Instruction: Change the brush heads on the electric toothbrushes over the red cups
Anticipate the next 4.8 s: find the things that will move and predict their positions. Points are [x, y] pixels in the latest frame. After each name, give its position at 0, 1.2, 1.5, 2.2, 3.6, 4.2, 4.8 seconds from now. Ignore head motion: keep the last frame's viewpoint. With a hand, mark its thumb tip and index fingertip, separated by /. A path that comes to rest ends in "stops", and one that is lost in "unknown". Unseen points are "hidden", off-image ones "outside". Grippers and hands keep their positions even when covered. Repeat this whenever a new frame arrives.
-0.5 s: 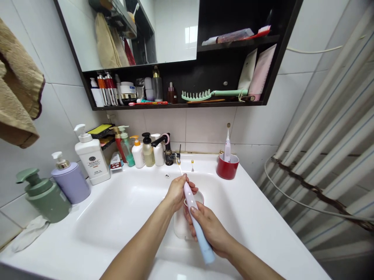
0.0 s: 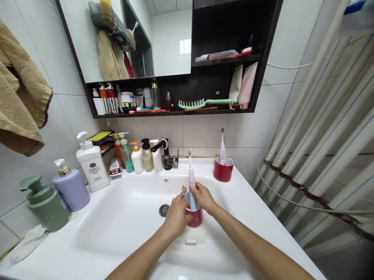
pink and blue electric toothbrush: [192, 189] [201, 150] stops
red cup with gold ornament: [195, 216] [202, 166] stops
Hello Kitty electric toothbrush: [223, 153] [223, 153] hidden hidden [188, 197] [189, 188] [200, 208]
red cup with gold ornament: [223, 170] [223, 170] hidden hidden [188, 222] [190, 203] [190, 203]
left hand: [188, 217]/[191, 210] [200, 163]/[198, 153] [204, 149]/[188, 131] [200, 151]/[213, 171] [188, 197]/[188, 191] [195, 191]/[192, 181] [208, 201]/[207, 194]
right hand: [190, 185]/[189, 187] [203, 150]/[203, 147] [209, 149]/[218, 131] unknown

